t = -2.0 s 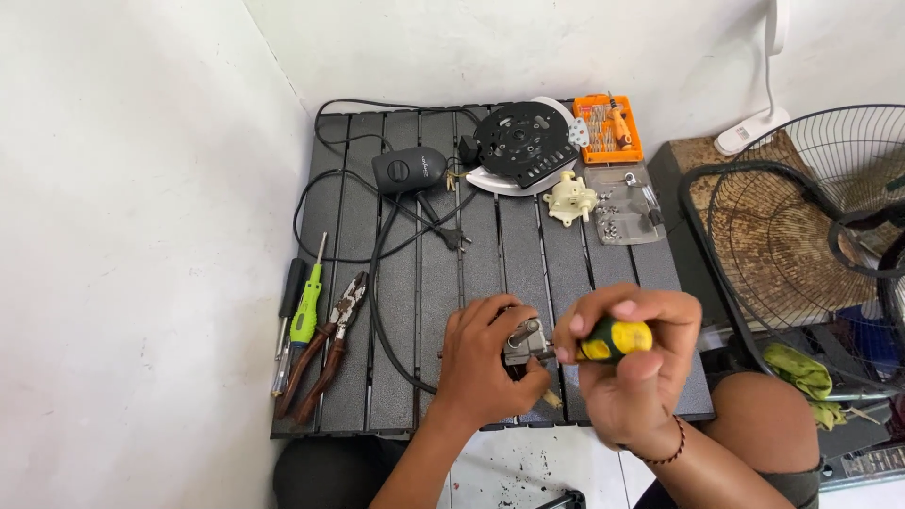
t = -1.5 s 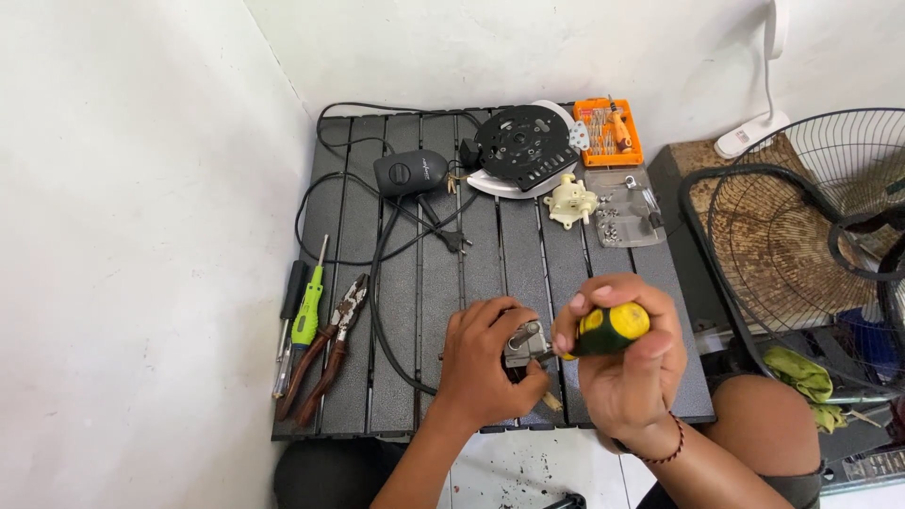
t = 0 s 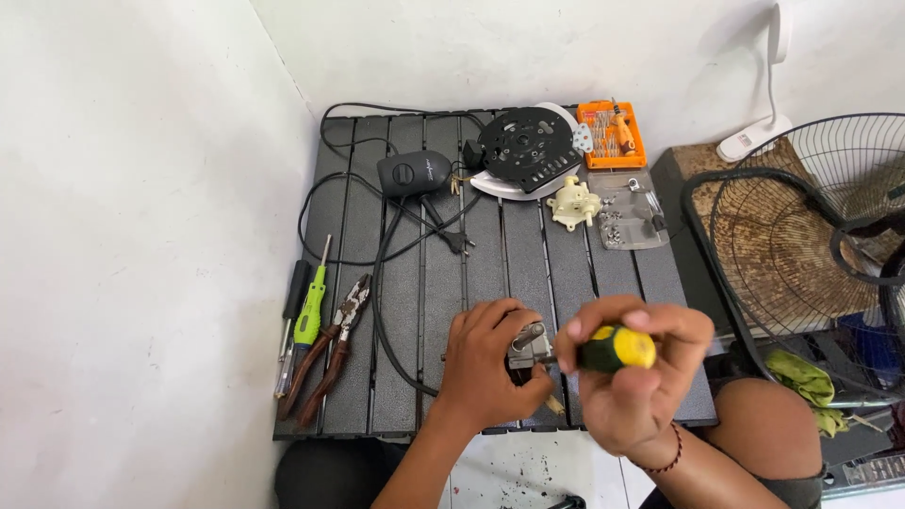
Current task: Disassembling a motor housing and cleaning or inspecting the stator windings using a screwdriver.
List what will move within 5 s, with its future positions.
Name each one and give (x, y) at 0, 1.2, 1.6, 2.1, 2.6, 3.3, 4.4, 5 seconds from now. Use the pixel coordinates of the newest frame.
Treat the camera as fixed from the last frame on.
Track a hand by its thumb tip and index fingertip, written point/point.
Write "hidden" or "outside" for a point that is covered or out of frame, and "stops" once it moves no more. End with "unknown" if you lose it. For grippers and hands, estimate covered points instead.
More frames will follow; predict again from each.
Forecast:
green and yellow screwdriver: (605, 351) (617, 354) (615, 353) (612, 354) (595, 349) (605, 340) (626, 350) (598, 330)
left hand: (541, 371)/(538, 324) (544, 373)/(539, 320) (538, 368)/(539, 321) (541, 371)/(539, 323) (539, 371)/(539, 323) (545, 369)/(539, 326) (557, 371)/(543, 317) (537, 366)/(534, 355)
right hand: (644, 373)/(640, 327) (697, 407)/(648, 329) (646, 328)/(661, 313) (618, 373)/(648, 338) (645, 361)/(609, 318) (644, 357)/(644, 318) (632, 369)/(663, 329) (661, 334)/(639, 305)

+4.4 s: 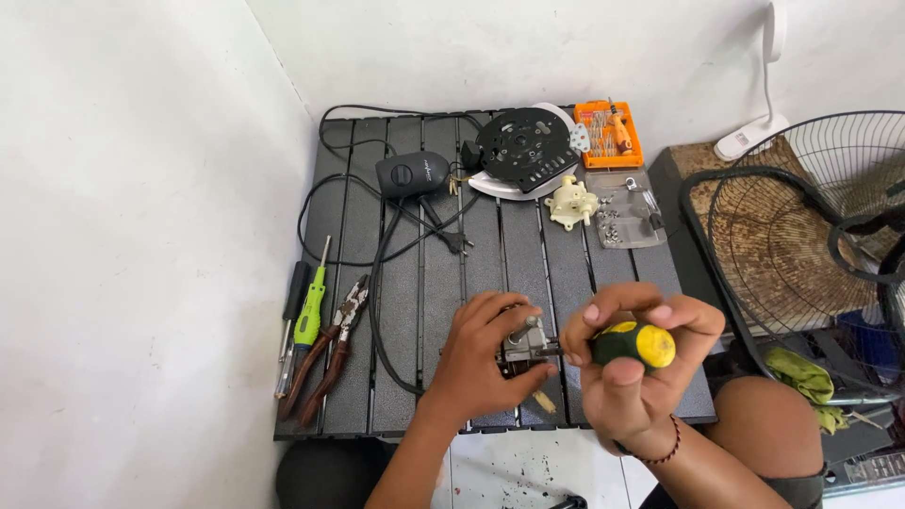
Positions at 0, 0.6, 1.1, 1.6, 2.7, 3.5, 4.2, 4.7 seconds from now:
green and yellow screwdriver: (619, 345) (592, 326) (588, 327) (588, 320) (583, 330) (587, 333) (578, 344) (572, 327)
left hand: (554, 369)/(540, 315) (534, 364)/(531, 352) (542, 363)/(532, 352) (543, 361)/(528, 352) (539, 356)/(537, 344) (546, 354)/(538, 346) (544, 355)/(539, 347) (539, 357)/(539, 346)
right hand: (625, 364)/(657, 324) (653, 328)/(633, 301) (575, 332)/(607, 296) (608, 319)/(608, 280) (567, 342)/(596, 295) (622, 344)/(599, 295) (586, 361)/(580, 319) (590, 339)/(586, 293)

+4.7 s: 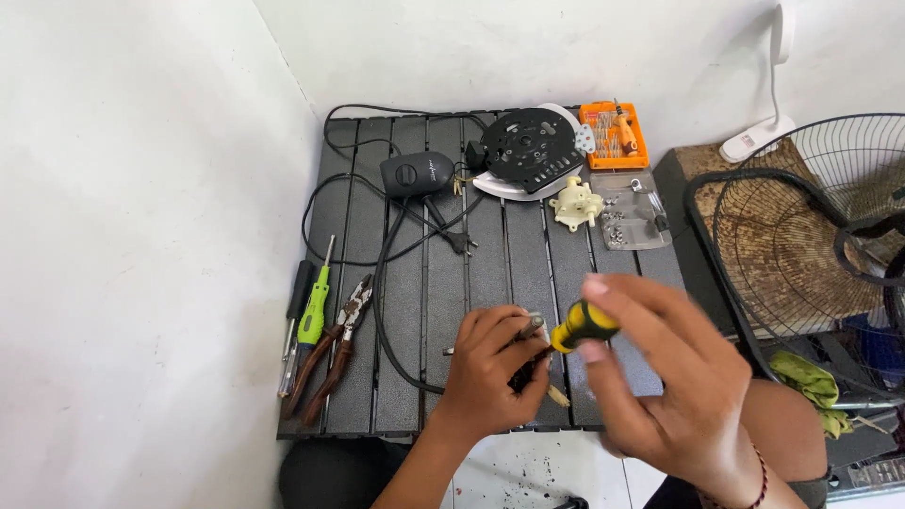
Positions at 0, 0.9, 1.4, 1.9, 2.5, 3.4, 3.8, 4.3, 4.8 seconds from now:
green and yellow screwdriver: (578, 327) (606, 243) (538, 294) (548, 293) stops
small metal screw: hidden hidden (497, 315) (514, 310) (522, 315) hidden hidden hidden hidden
left hand: (544, 357)/(543, 346) (527, 372)/(529, 364) (496, 320)/(492, 306) (509, 312)/(513, 306) (518, 319)/(520, 306) stops
right hand: (596, 338)/(593, 293) (590, 268)/(603, 272) (541, 304)/(543, 280) (516, 310)/(506, 306) (522, 317)/(514, 316) (640, 197)/(629, 210) (631, 199)/(626, 203) (626, 198)/(624, 210) (628, 187)/(645, 217)

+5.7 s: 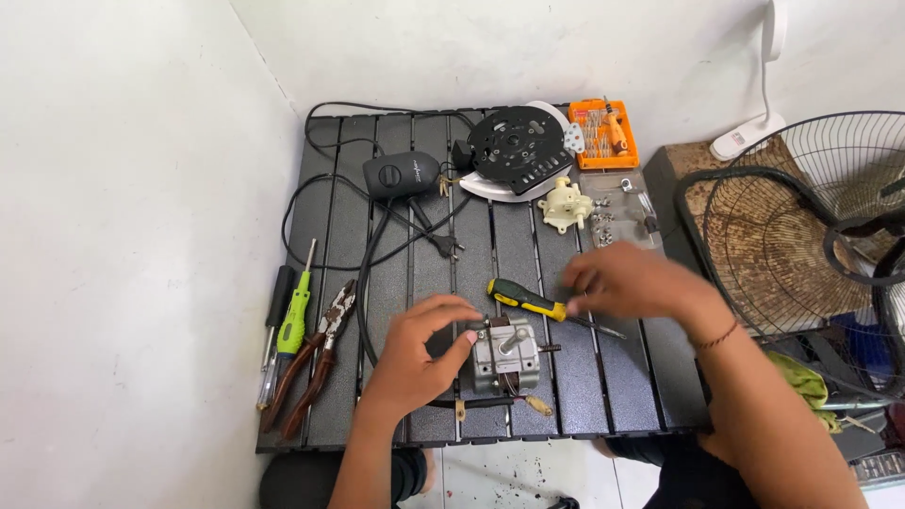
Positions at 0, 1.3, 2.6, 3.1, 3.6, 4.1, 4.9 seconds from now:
green and yellow screwdriver: (537, 303) (537, 259) (536, 250) (538, 247) (525, 308) (514, 304) (499, 315)
left hand: (467, 330)/(484, 311) (493, 385)/(485, 325) (494, 386)/(486, 326) (494, 386)/(486, 327) (483, 335)/(497, 323) (479, 328)/(496, 321) (484, 338)/(491, 321)
right hand: (570, 305)/(564, 293) (521, 298)/(562, 203) (521, 286)/(559, 191) (523, 282)/(560, 188) (519, 341)/(539, 278) (517, 314)/(527, 266) (515, 327)/(493, 284)

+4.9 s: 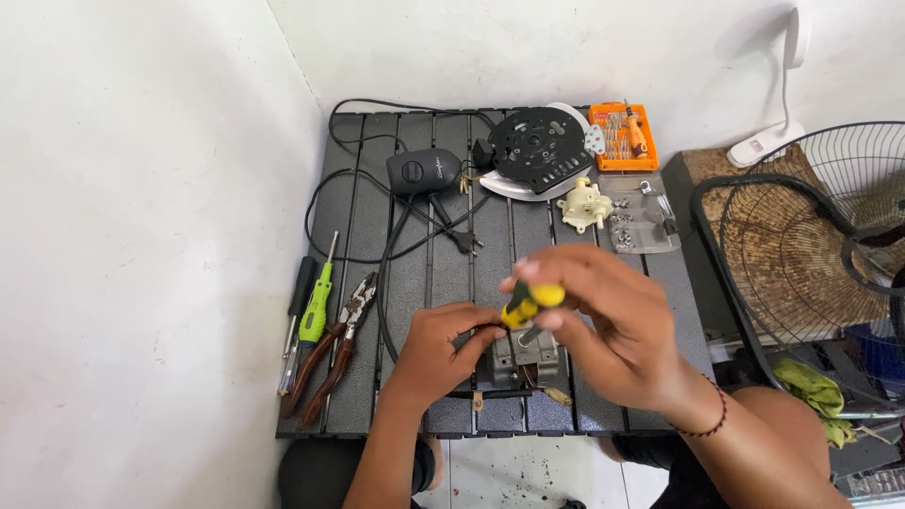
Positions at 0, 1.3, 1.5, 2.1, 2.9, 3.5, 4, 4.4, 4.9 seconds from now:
green and yellow screwdriver: (525, 305) (532, 276) (534, 284) (527, 283) (535, 286) (535, 283) (534, 288) (526, 288) (529, 303)
right hand: (544, 315)/(522, 273) (551, 270)/(551, 237) (545, 290)/(548, 252) (545, 283)/(521, 250) (531, 288)/(529, 263) (524, 301)/(534, 261) (522, 303)/(522, 275) (543, 291)/(521, 266) (526, 328)/(528, 272)

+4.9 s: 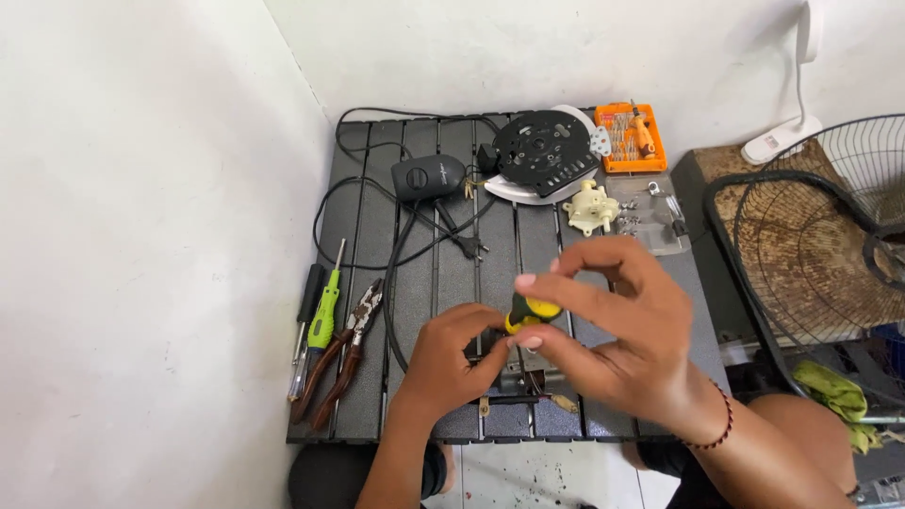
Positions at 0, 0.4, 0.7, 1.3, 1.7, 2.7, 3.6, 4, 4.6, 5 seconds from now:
green and yellow screwdriver: (527, 312) (538, 313) (538, 313) (533, 321) (541, 301) (534, 304) (540, 296) (533, 305) (531, 317) (538, 319)
right hand: (525, 338)/(526, 282) (535, 322)/(539, 289) (524, 331)/(529, 287) (515, 352)/(525, 280) (529, 300)/(542, 267) (536, 298)/(537, 267) (546, 300)/(546, 256) (547, 313)/(532, 272) (559, 332)/(536, 282) (540, 333)/(542, 288)

